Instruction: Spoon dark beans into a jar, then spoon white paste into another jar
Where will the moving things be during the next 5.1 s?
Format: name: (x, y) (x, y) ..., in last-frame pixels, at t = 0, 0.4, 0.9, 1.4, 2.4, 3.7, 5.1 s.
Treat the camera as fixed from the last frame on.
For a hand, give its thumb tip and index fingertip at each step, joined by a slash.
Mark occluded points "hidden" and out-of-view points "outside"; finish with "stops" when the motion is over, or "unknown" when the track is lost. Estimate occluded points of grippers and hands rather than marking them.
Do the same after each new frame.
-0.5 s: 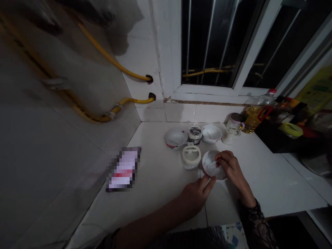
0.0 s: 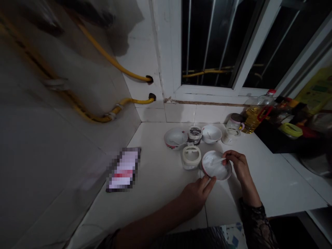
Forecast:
small white plastic spoon: (219, 160) (217, 154) (208, 152) (213, 162) (218, 154) (215, 163) (217, 158)
right hand: (226, 157)/(224, 158) (226, 151)/(224, 152) (221, 155)/(215, 155) (218, 157)/(214, 160) (226, 150)/(224, 151) (221, 159)/(217, 161) (228, 153)/(225, 154)

